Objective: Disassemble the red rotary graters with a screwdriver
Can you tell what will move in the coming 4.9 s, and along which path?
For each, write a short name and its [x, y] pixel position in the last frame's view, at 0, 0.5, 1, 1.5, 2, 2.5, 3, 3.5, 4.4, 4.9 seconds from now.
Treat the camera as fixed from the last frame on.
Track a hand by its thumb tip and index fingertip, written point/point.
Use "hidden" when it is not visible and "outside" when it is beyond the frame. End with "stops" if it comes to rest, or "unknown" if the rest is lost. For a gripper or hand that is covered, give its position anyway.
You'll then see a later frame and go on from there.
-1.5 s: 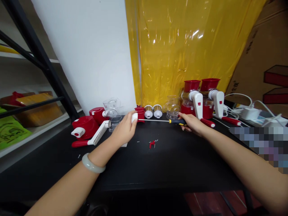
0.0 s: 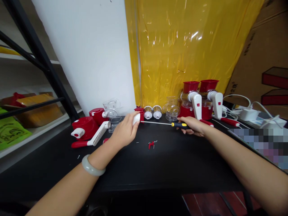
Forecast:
black and yellow screwdriver: [168, 124] [167, 124] [166, 122] [166, 122] [169, 125] [168, 124] [166, 124] [166, 123] [165, 121] [164, 120]
white crank handle with red grip: [128, 131] [127, 131] [128, 132] [129, 135] [128, 130] [130, 133] [130, 138] [131, 137] [130, 137] [129, 135]
left hand: [137, 122]/[138, 112] [136, 121]/[136, 113] [135, 120]/[135, 114] [135, 121]/[136, 118] [137, 123]/[139, 113] [137, 122]/[137, 115] [137, 123]/[137, 121] [139, 122]/[138, 120] [136, 122]/[136, 120] [135, 119]/[135, 117]
right hand: [176, 118]/[178, 127] [177, 119]/[180, 130] [179, 116]/[185, 126] [179, 117]/[183, 125] [175, 121]/[179, 131] [177, 118]/[181, 129] [178, 118]/[183, 126] [180, 110]/[179, 120] [178, 114]/[181, 118] [182, 108]/[178, 117]

